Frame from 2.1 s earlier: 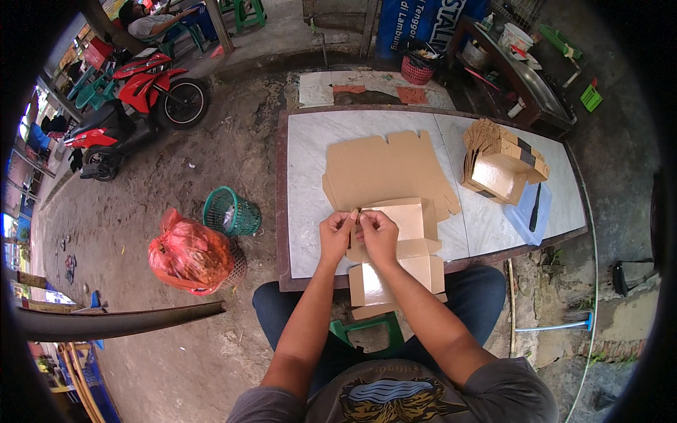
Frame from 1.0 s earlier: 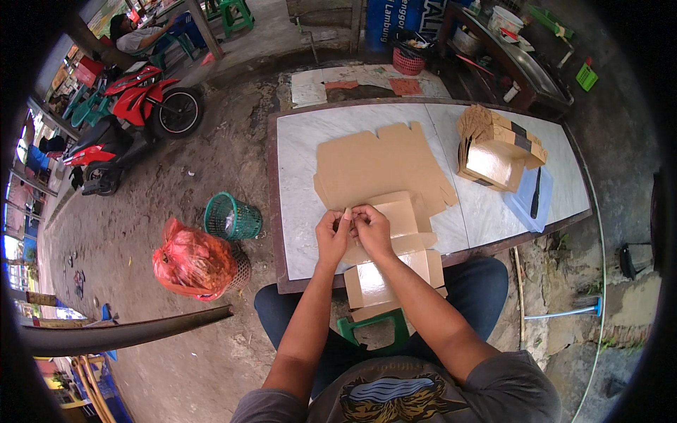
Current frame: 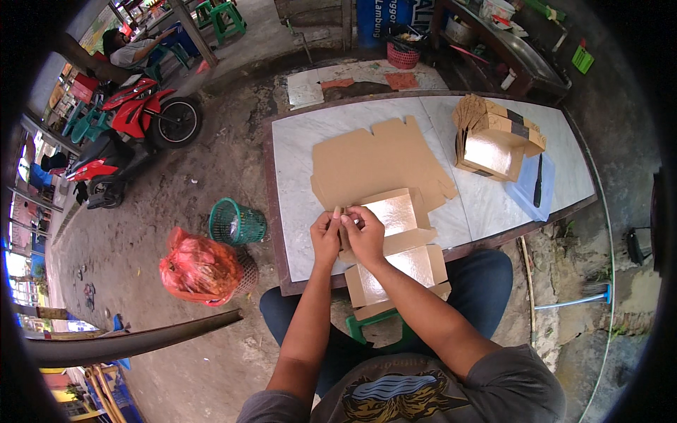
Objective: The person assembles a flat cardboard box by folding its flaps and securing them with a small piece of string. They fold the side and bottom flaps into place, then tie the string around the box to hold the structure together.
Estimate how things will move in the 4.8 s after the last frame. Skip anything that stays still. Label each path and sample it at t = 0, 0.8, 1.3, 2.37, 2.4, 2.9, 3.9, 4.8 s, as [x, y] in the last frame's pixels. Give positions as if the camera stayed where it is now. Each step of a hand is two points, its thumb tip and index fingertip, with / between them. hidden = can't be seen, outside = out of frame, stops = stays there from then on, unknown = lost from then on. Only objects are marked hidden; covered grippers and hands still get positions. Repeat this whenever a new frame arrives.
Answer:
foldable brown cardboard box: [392, 250] [394, 251] [398, 247] [381, 214] [382, 213] [383, 218] [396, 200] [404, 206]
left hand: [337, 211]/[344, 219] [346, 207]/[339, 221] [346, 210]/[336, 221] [327, 220]/[320, 217] [329, 220]/[319, 215] [356, 179]/[356, 170] [345, 199]/[344, 196] [359, 202]/[364, 210]
right hand: [344, 218]/[350, 212] [348, 216]/[352, 219] [349, 215]/[354, 217] [411, 189]/[424, 169] [409, 188]/[421, 167] [391, 183]/[391, 177] [355, 192]/[357, 191] [370, 203]/[368, 205]

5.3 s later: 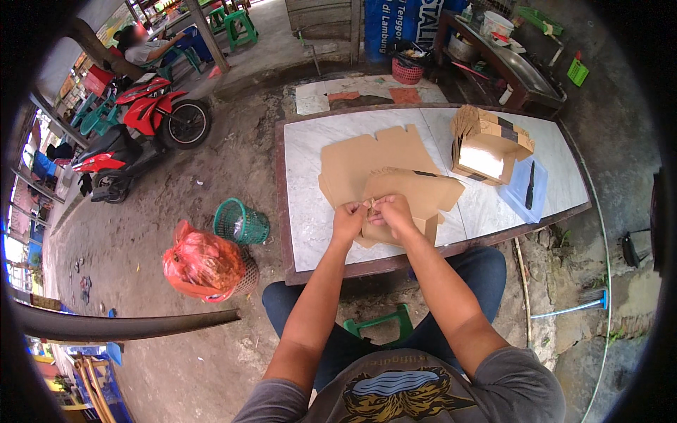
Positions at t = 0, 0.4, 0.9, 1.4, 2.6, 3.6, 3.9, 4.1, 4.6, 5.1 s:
foldable brown cardboard box: [406, 206] [406, 208] [412, 214] [412, 215] [409, 217] [410, 218] [410, 217] [409, 216] [410, 216] [411, 222]

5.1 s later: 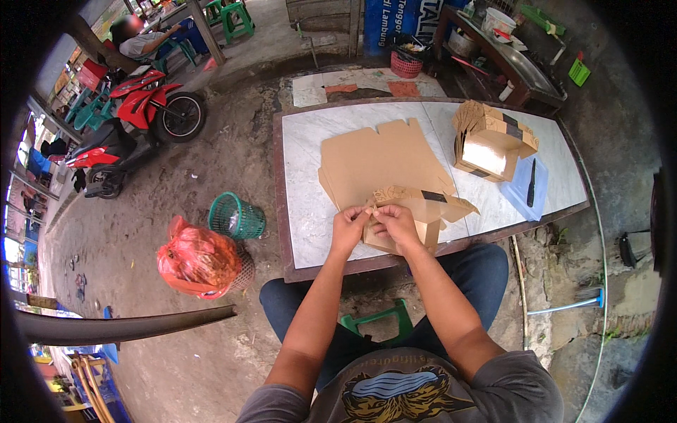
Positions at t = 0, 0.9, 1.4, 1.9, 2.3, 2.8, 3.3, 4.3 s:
foldable brown cardboard box: [413, 218] [409, 214] [409, 214] [411, 218] [411, 217] [405, 214] [394, 207] [376, 187]
left hand: [369, 210]/[371, 212] [365, 212]/[366, 216] [364, 213]/[366, 215] [365, 214]/[367, 215] [371, 214]/[366, 218] [367, 213]/[355, 213] [360, 218]/[345, 200] [409, 228]/[403, 207]
right hand: [375, 212]/[375, 214] [373, 212]/[372, 214] [373, 211]/[372, 213] [375, 212]/[373, 214] [376, 212]/[372, 215] [369, 213]/[368, 218] [364, 214]/[362, 219] [413, 202]/[417, 208]

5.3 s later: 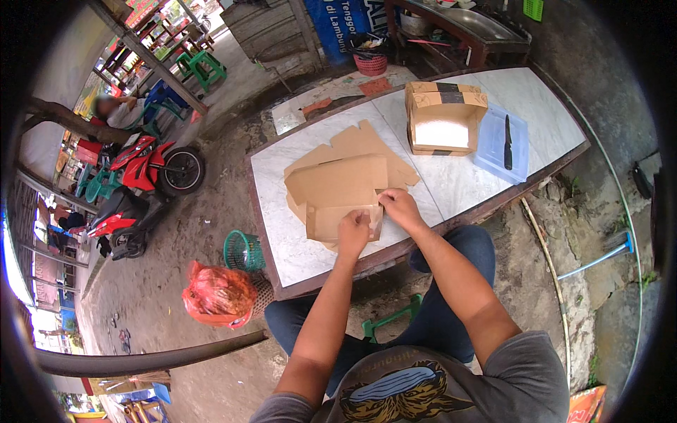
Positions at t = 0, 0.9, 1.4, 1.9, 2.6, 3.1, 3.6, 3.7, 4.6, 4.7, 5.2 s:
foldable brown cardboard box: [340, 198] [338, 197] [323, 211] [322, 216] [323, 219] [324, 219] [325, 221] [324, 223] [331, 220] [331, 220] [323, 205]
left hand: [368, 212]/[365, 216] [376, 197]/[366, 209] [360, 204]/[358, 215] [355, 209]/[356, 214] [355, 211]/[359, 216] [356, 212]/[359, 216] [357, 213]/[361, 216] [359, 214]/[361, 216] [356, 232]/[351, 228] [346, 241]/[340, 235] [300, 268]/[285, 264]
right hand: [379, 200]/[380, 198] [373, 212]/[384, 198] [367, 217]/[371, 221] [364, 214]/[363, 217] [362, 215]/[365, 224] [362, 218]/[363, 223] [364, 214]/[365, 219] [366, 214]/[366, 219] [370, 209]/[379, 198] [363, 203]/[372, 180] [342, 183]/[341, 174]

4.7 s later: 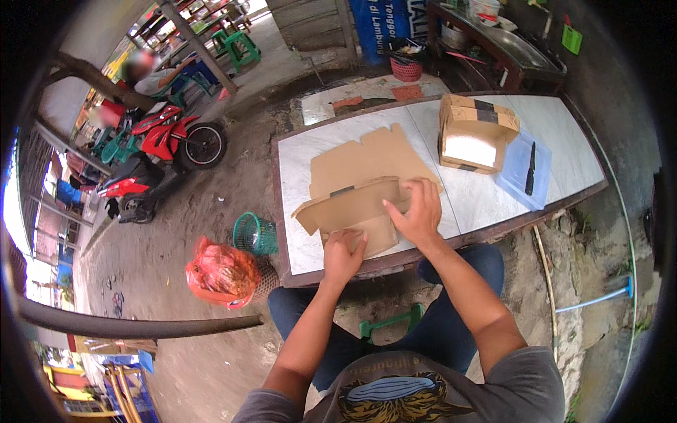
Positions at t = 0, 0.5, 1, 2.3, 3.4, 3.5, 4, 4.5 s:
foldable brown cardboard box: [352, 216] [346, 200] [364, 184] [359, 215] [383, 231] [384, 233] [387, 226] [389, 227]
left hand: [364, 238]/[358, 232] [313, 258]/[298, 252] [346, 228]/[317, 213] [366, 184]/[371, 171] [339, 214]/[335, 209] [340, 216]/[336, 213] [344, 202]/[342, 204] [348, 197]/[355, 204]
right hand: [387, 204]/[399, 183] [369, 181]/[369, 172] [395, 184]/[395, 177] [400, 184]/[399, 181] [346, 204]/[351, 201] [346, 208]/[351, 206] [351, 200]/[353, 203] [359, 202]/[357, 201]

